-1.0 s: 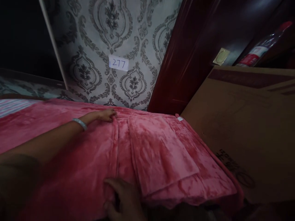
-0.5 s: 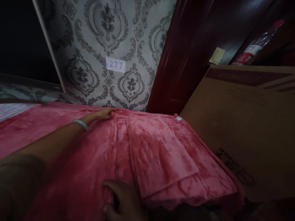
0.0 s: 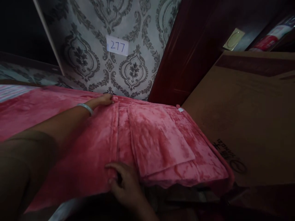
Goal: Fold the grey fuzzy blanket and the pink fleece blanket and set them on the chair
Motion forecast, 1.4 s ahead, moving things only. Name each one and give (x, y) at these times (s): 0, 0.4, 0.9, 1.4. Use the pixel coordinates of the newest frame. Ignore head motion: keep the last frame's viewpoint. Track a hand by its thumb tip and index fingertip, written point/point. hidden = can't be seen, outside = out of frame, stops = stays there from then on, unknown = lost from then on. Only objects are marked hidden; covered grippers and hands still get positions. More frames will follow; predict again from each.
pink fleece blanket: (121, 140) (123, 141) (118, 143) (116, 145)
left hand: (113, 102)/(112, 101) (117, 106)/(115, 104) (91, 112)/(90, 104) (46, 135)/(53, 128)
right hand: (112, 182)/(104, 167) (118, 178)/(111, 166) (98, 186)/(102, 156) (93, 194)/(88, 170)

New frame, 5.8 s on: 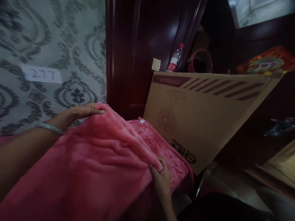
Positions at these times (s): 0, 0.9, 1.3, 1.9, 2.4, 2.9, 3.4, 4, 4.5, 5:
pink fleece blanket: (108, 150) outside (23, 207) outside (36, 195) (27, 194) (42, 194) (53, 195) (53, 193) (47, 194)
right hand: (151, 163)/(152, 163) (108, 112)/(110, 102) (118, 198)/(108, 197) (52, 211)/(55, 182) (54, 209)/(58, 182) (70, 153)/(79, 140) (88, 152)/(95, 142) (88, 152)/(94, 143) (91, 151)/(96, 143) (69, 153)/(74, 143)

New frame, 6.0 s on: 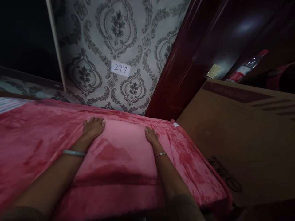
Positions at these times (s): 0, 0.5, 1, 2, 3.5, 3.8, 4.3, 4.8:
pink fleece blanket: (116, 149) (111, 149) (109, 150) (109, 151) (112, 148) (111, 149) (111, 148) (105, 149)
left hand: (103, 122)/(103, 120) (103, 123)/(103, 121) (124, 132)/(126, 123) unknown
right hand: (147, 129)/(147, 126) (129, 128)/(131, 124) (132, 130)/(133, 124) (132, 131)/(132, 125) (139, 128)/(140, 124) (110, 153)/(102, 143) (138, 133)/(140, 127) (128, 128)/(131, 121)

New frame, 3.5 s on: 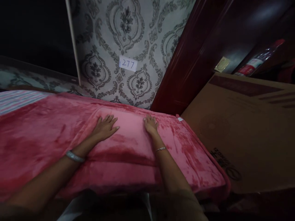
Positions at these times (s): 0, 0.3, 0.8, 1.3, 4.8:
left hand: (117, 126)/(116, 118) (112, 144)/(114, 139) (107, 163)/(114, 150) (106, 164)/(113, 150) (110, 108)/(108, 106)
right hand: (144, 119)/(146, 115) (120, 136)/(113, 129) (144, 123)/(145, 118) (134, 118)/(137, 113) (135, 122)/(135, 117)

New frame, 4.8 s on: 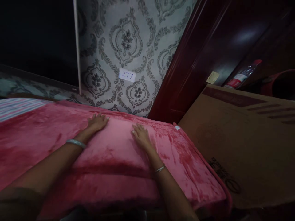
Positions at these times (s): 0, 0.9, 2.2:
left hand: (108, 117)/(107, 115) (112, 122)/(109, 118) (116, 153)/(117, 139)
right hand: (133, 131)/(132, 125) (120, 151)/(116, 143) (131, 142)/(134, 132)

